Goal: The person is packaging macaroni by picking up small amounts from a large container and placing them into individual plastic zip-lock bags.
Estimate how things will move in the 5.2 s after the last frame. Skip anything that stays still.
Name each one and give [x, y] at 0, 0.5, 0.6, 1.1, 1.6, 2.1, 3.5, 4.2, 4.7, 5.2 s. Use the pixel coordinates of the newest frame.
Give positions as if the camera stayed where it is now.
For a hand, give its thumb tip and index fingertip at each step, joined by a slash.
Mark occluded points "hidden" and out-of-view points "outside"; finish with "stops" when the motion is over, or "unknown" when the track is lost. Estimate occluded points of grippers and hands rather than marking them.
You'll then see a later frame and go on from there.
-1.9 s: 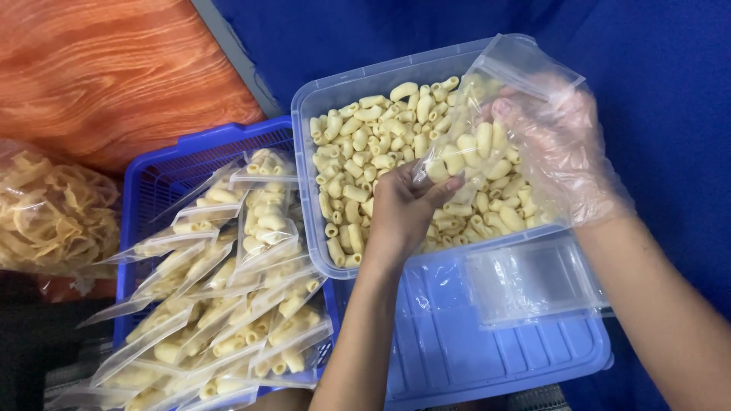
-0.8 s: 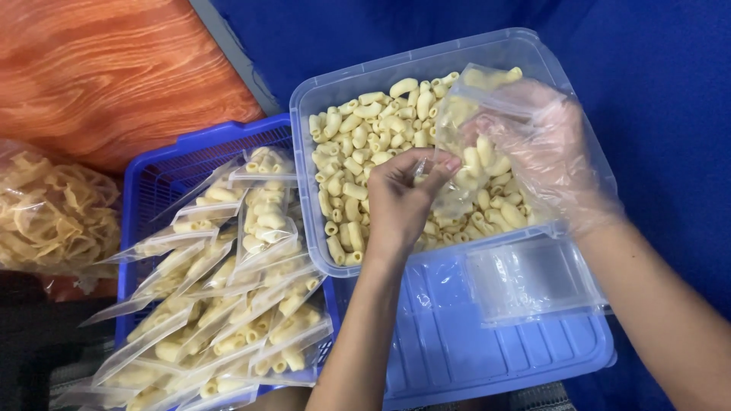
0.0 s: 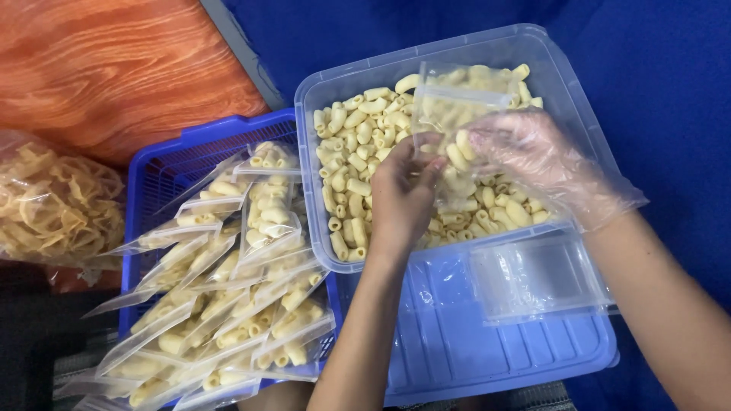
clear zip-lock bag with macaroni: [459, 131] [451, 153] [453, 153] [451, 155] [451, 154] [448, 164] [458, 169] [454, 134] [444, 145] [441, 143]
left hand: [449, 169]/[446, 145] [468, 184]/[456, 160] [475, 183]/[457, 159] [478, 176]/[463, 149] [467, 161]/[455, 148] [465, 163]/[446, 154] [461, 169]/[459, 163] [503, 167]/[434, 80] [463, 168]/[438, 106] [461, 174]/[430, 107]
right hand: [463, 141]/[459, 127] [457, 150]/[457, 144] [464, 138]/[462, 139] [461, 150]/[466, 148] [462, 149]/[468, 145] [449, 146]/[461, 151] [459, 137]/[483, 144] [457, 179]/[450, 169] [455, 189]/[430, 169] [435, 190]/[426, 170]

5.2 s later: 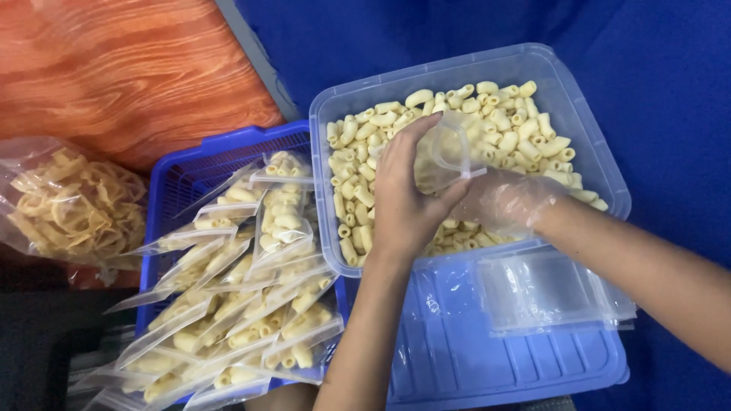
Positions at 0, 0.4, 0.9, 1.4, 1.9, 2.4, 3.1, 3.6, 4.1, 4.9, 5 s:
clear zip-lock bag with macaroni: [448, 154] [440, 150] [445, 149] [441, 147] [440, 146] [439, 143] [436, 144] [427, 148] [436, 153] [451, 129] [452, 129]
handful of macaroni: hidden hidden [463, 131] [487, 118] [476, 113] [465, 113] [476, 111] [433, 146] hidden hidden hidden
left hand: [467, 184]/[437, 120] [466, 177]/[432, 115] [474, 172]/[430, 115] [473, 171]/[424, 111] [472, 170]/[421, 110] [470, 168]/[418, 110] [471, 169]/[418, 111] [461, 167]/[412, 110] [458, 185]/[429, 115] [458, 181]/[396, 115] [446, 177]/[396, 120]
right hand: [443, 200]/[434, 181] [451, 170]/[426, 155] [479, 140]/[459, 113] [475, 126]/[463, 105] [460, 131]/[446, 102] [487, 94]/[470, 85] [472, 123]/[487, 102] [453, 152]/[444, 128] [445, 187]/[434, 122] [487, 115]/[481, 108] [488, 113]/[481, 105]

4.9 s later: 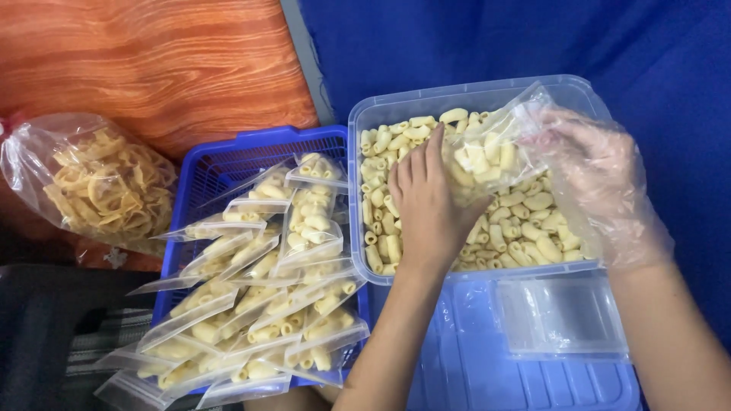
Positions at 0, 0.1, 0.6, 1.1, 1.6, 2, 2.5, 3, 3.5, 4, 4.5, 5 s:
clear zip-lock bag with macaroni: [493, 148] [494, 149] [494, 148] [488, 152] [485, 165] [453, 158] [462, 163] [464, 163] [470, 168] [474, 170] [473, 167] [475, 174]
handful of macaroni: hidden hidden hidden hidden hidden hidden hidden hidden [520, 130] [522, 133] [498, 150] hidden
left hand: [492, 199]/[441, 130] [481, 195]/[440, 135] [488, 175]/[437, 135] [500, 187]/[436, 146] [519, 200]/[485, 127] [484, 171]/[425, 123] [491, 174]/[440, 126] [494, 176]/[442, 130] [501, 182]/[455, 135] [506, 185]/[456, 133] [505, 184]/[451, 132] [506, 193]/[470, 140]
right hand: [533, 139]/[527, 132] [534, 138]/[526, 129] [519, 161]/[511, 156] [514, 161]/[513, 147] [504, 167]/[494, 181] [486, 191]/[475, 182] [455, 174]/[436, 177] [474, 147]/[465, 139] [515, 138]/[509, 104] [521, 127]/[508, 107] [513, 157]/[503, 140] [514, 175]/[499, 163]

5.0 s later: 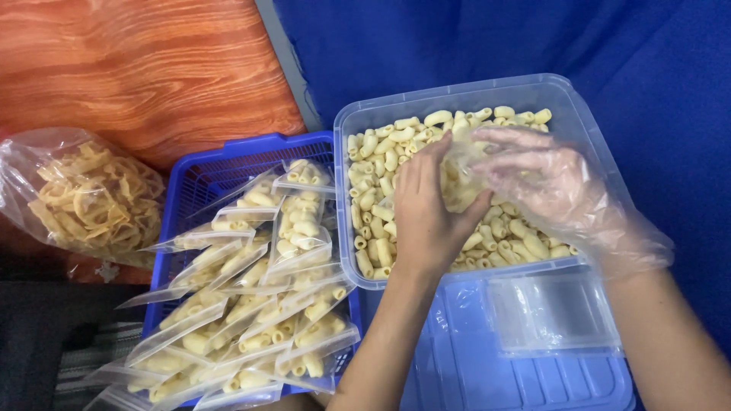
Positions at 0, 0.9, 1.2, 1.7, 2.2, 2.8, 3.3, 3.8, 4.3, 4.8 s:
clear zip-lock bag with macaroni: [460, 174] [468, 183] [469, 175] [464, 184] [465, 197] [475, 204] [468, 202] [465, 199] [467, 198] [464, 206]
left hand: [491, 191]/[454, 139] [489, 205]/[466, 149] [493, 196]/[456, 154] [489, 197]/[462, 163] [488, 185]/[467, 178] [463, 176]/[463, 181] [453, 170]/[453, 179] [472, 174]/[466, 177] [468, 171]/[463, 176] [446, 164]/[449, 155]
right hand: [500, 173]/[485, 161] [500, 173]/[465, 145] [488, 190]/[481, 154] [475, 195]/[463, 182] [485, 196]/[482, 161] [473, 190]/[476, 176] [466, 177]/[468, 178] [480, 184]/[475, 181] [482, 180]/[499, 191] [463, 156]/[468, 157]

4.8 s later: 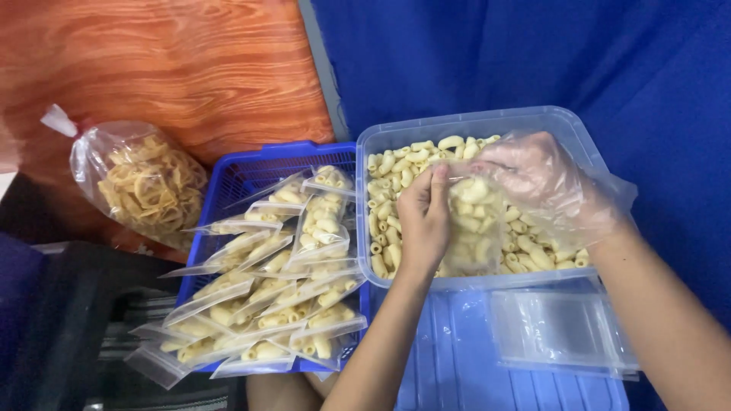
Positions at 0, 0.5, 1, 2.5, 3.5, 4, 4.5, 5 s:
clear zip-lock bag with macaroni: [471, 215] [437, 182] [358, 212] [282, 242] [341, 240] [333, 243] [325, 247] [325, 247]
left hand: [456, 175]/[459, 168] [455, 195]/[429, 191] [322, 194]/[322, 194] [290, 251]/[299, 241] [341, 258]/[340, 231] [369, 228]/[365, 200] [455, 245]/[454, 216] [500, 275]/[493, 258]
right hand: [473, 170]/[477, 171] [456, 157]/[455, 153] [385, 166]/[383, 164] [316, 214]/[302, 208] [343, 218]/[344, 213] [370, 231]/[358, 219] [491, 208]/[479, 204] [515, 230]/[487, 215]

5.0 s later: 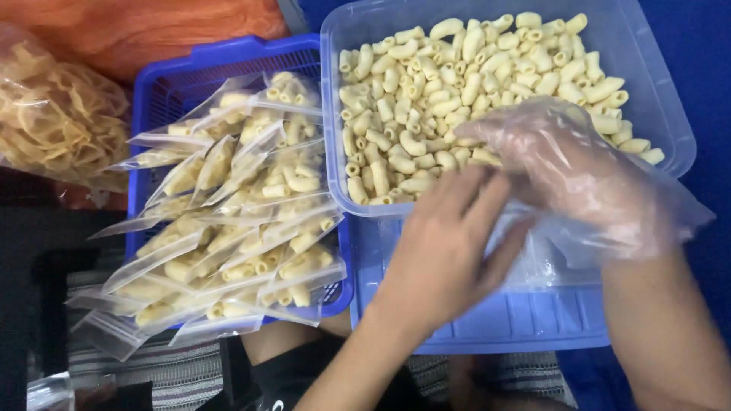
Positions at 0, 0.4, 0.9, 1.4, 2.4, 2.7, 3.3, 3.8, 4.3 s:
empty clear zip-lock bag: hidden [477, 252] [467, 242] [530, 51] [480, 118] [483, 121] [476, 127] [479, 131] [433, 99]
left hand: [511, 209]/[503, 187] [463, 276]/[455, 242] [437, 252]/[431, 255] [500, 100]/[509, 0] [540, 179]/[493, 49] [539, 182]/[486, 48] [531, 180]/[481, 67] [502, 190]/[495, 76] [480, 147]/[508, 90]
right hand: [534, 146]/[495, 128] [469, 203]/[457, 191] [479, 194]/[461, 184] [561, 46]/[551, 27] [519, 120]/[508, 109] [522, 130]/[513, 112] [511, 132]/[495, 116] [490, 141]/[502, 119] [479, 149]/[485, 134]

